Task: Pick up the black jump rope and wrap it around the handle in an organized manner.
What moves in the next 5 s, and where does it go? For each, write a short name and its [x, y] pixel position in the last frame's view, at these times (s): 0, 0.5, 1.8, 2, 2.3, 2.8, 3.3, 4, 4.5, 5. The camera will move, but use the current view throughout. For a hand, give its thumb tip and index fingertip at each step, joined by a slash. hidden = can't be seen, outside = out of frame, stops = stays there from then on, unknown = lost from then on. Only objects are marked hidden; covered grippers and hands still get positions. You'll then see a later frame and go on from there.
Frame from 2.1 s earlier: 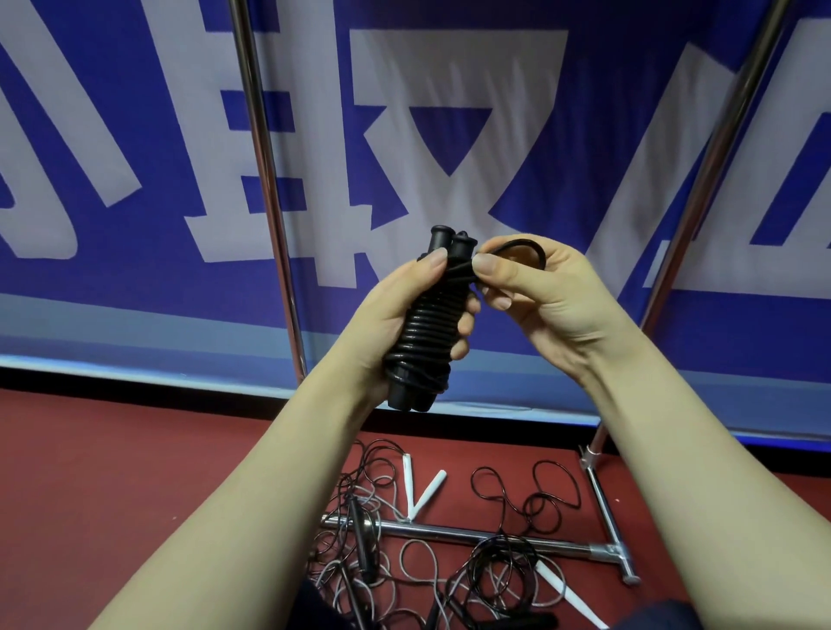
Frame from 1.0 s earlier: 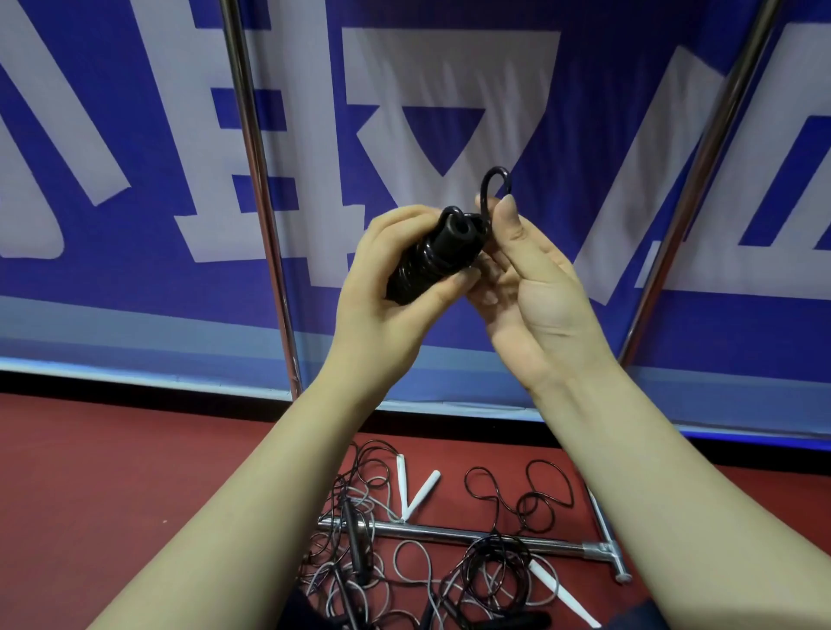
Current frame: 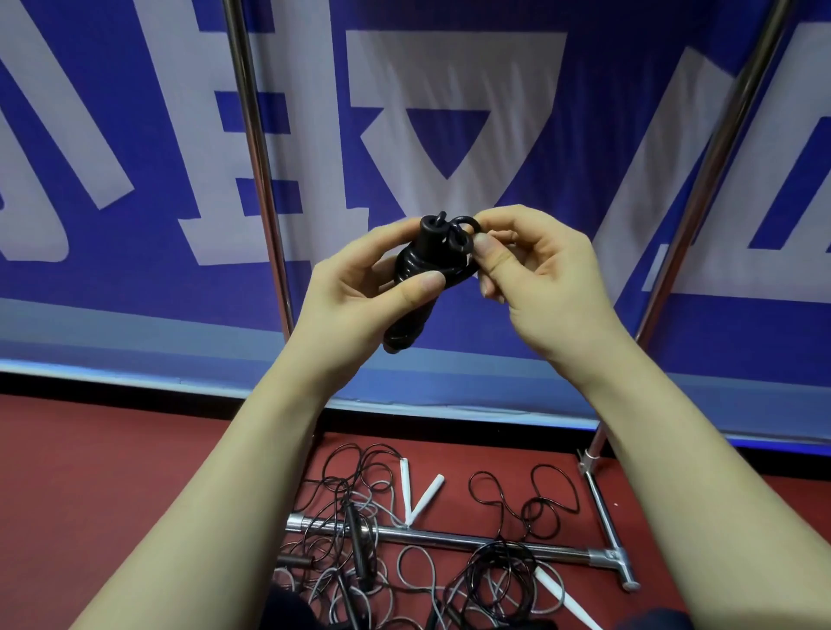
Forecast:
wrapped black jump rope: [426, 275] [428, 290] [461, 332] [467, 339] [431, 312] [403, 284] [404, 269] [410, 309] [417, 319] [405, 309]
left hand: [436, 281]/[439, 216] [439, 274]/[441, 213] [478, 275]/[501, 239] [477, 280]/[487, 231] [443, 267]/[447, 232] [433, 266]/[410, 211] [439, 275]/[408, 193] [433, 280]/[435, 246] [447, 290]/[438, 249] [403, 241]/[428, 244]
right hand: [476, 240]/[460, 233] [479, 233]/[462, 227] [490, 249]/[475, 251] [480, 259]/[481, 257] [528, 226]/[522, 221] [464, 247]/[455, 246] [457, 252]/[452, 255] [461, 279]/[453, 279] [550, 190]/[526, 192] [503, 226]/[484, 230]

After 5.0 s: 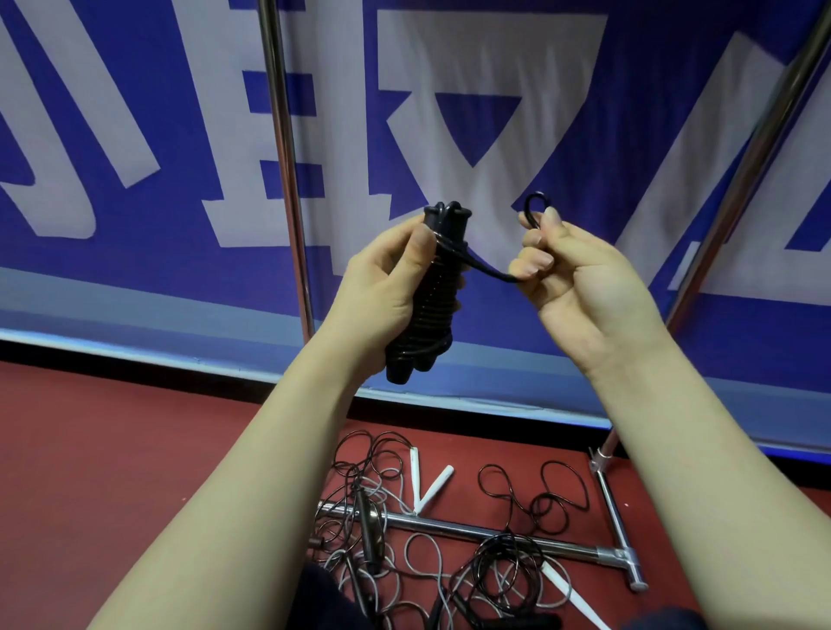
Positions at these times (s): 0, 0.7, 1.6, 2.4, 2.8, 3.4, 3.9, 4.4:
wrapped black jump rope: [431, 296] [469, 345] [472, 301] [439, 306] [436, 297] [439, 303] [436, 303] [431, 295]
left hand: [436, 225]/[458, 230] [501, 273]/[501, 299] [472, 236]/[499, 239] [417, 235]/[448, 241] [414, 200]/[440, 239] [434, 208]/[467, 248] [434, 225]/[463, 255] [434, 211]/[432, 242]
right hand: [536, 214]/[515, 218] [514, 234]/[503, 254] [553, 197]/[542, 200] [457, 249]/[457, 249] [456, 259]/[460, 260] [464, 272]/[465, 281] [466, 273]/[454, 273] [454, 270]/[460, 264]

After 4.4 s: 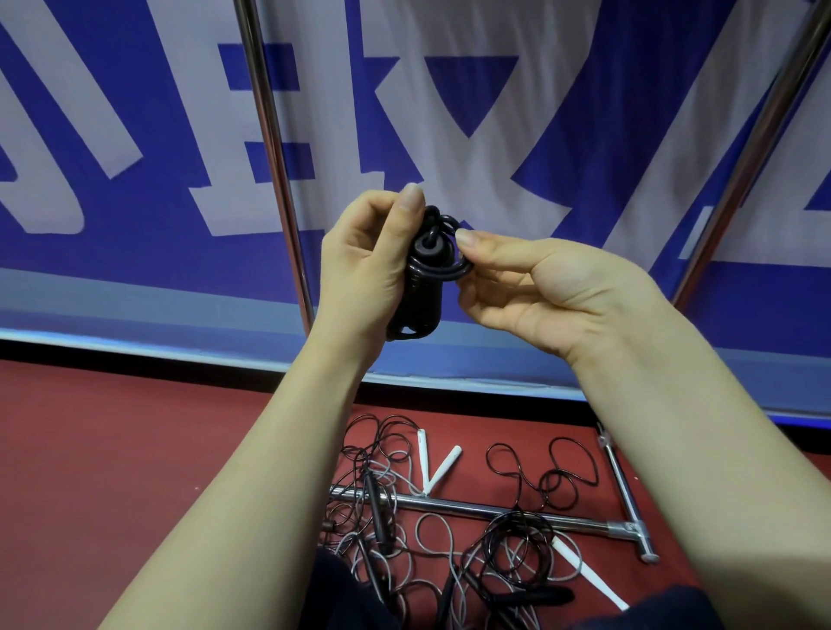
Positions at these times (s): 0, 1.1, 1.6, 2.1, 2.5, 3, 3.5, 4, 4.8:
wrapped black jump rope: [425, 277] [449, 306] [481, 309] [481, 360] [481, 365] [480, 346] [509, 348] [504, 371] [478, 284]
left hand: [423, 185]/[423, 219] [453, 223]/[479, 260] [459, 257]/[479, 268] [439, 317]/[449, 328] [431, 333]/[442, 349] [441, 317]/[452, 330] [489, 332]/[482, 356] [472, 360]/[467, 382] [494, 300]/[458, 265]
right hand: [449, 249]/[455, 242] [483, 277]/[481, 265] [479, 282]/[491, 274] [474, 326]/[475, 325] [480, 331]/[476, 333] [493, 315]/[484, 332] [520, 293]/[513, 295] [511, 314]/[506, 316] [512, 255]/[492, 243]

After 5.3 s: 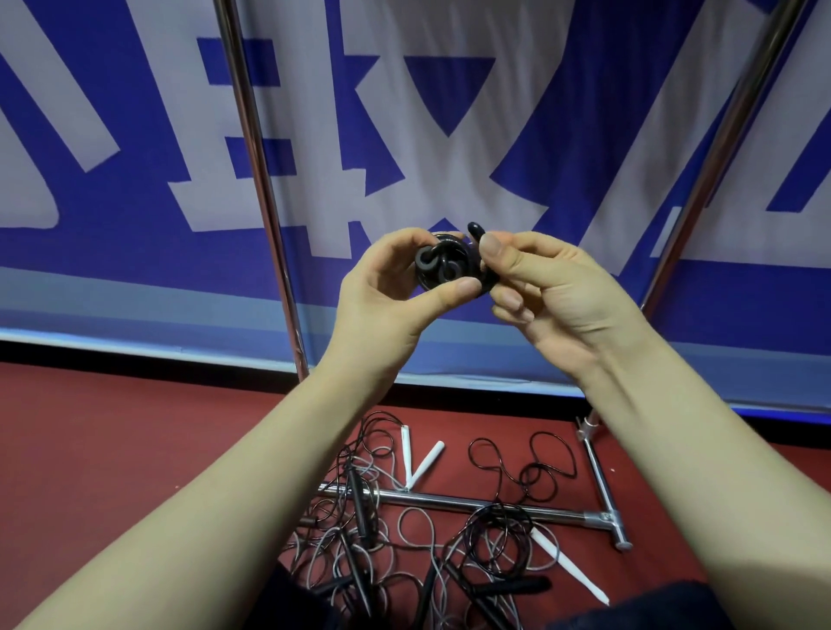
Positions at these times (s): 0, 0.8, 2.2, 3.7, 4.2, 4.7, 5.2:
wrapped black jump rope: [452, 264] [455, 279] [457, 340] [453, 300] [411, 266] [421, 289] [419, 292]
left hand: [483, 290]/[443, 243] [479, 299]/[462, 257] [467, 287]/[453, 284] [489, 284]/[479, 284] [437, 277]/[422, 196] [426, 211]/[434, 227] [436, 226]/[444, 234]
right hand: [486, 250]/[487, 256] [478, 275]/[473, 270] [460, 271]/[471, 285] [503, 219]/[477, 223] [518, 210]/[481, 206] [472, 219]/[460, 241] [465, 220]/[465, 249]

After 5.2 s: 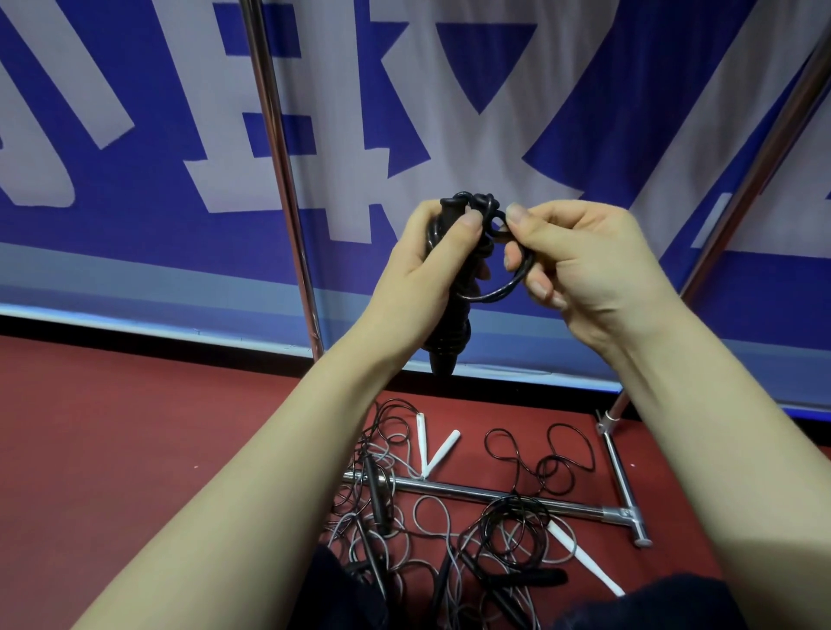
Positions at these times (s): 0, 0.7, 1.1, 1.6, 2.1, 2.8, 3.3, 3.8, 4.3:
wrapped black jump rope: [454, 286] [459, 300] [449, 286] [448, 306] [446, 299] [424, 309] [461, 402] [387, 228] outside
left hand: [477, 214]/[485, 223] [488, 231]/[484, 237] [473, 220]/[469, 224] [485, 252]/[478, 247] [499, 287]/[477, 270] [460, 295]/[437, 304] [452, 341]/[451, 316] [416, 120]/[406, 93] outside
right hand: [508, 208]/[508, 241] [498, 211]/[499, 251] [489, 223]/[491, 234] [493, 228]/[494, 257] [486, 243]/[477, 239] [486, 220]/[472, 215] [440, 280]/[440, 281] [437, 110]/[448, 72] outside

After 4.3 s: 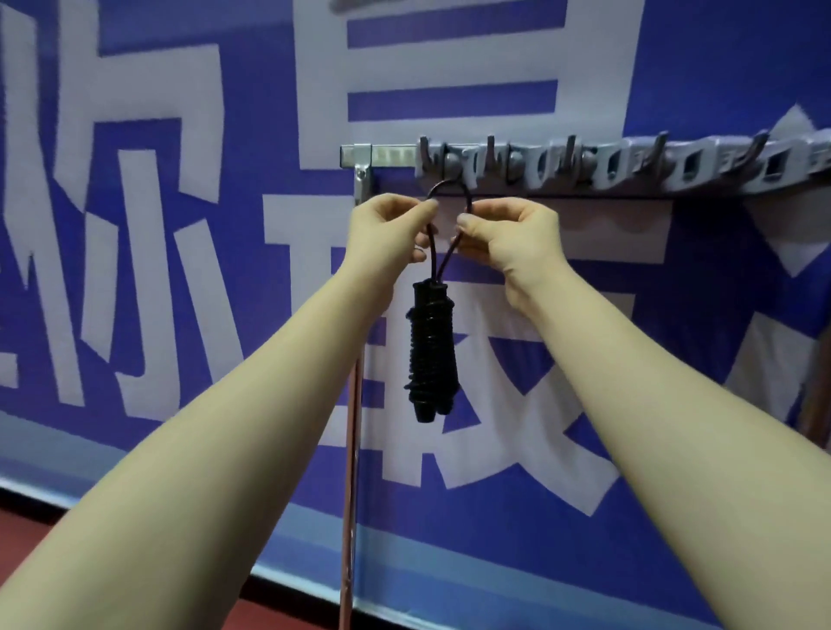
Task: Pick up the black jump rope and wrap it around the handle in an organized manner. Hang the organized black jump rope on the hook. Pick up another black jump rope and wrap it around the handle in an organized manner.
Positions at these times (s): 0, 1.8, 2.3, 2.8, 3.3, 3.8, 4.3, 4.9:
wrapped black jump rope: [431, 348] hidden hidden hidden hidden [427, 369] stops
left hand: [432, 206]/[429, 214] outside outside outside outside outside [429, 529]/[429, 542] outside
right hand: [457, 224]/[467, 213] outside outside outside outside outside [555, 576]/[554, 584] [566, 557]/[555, 571]

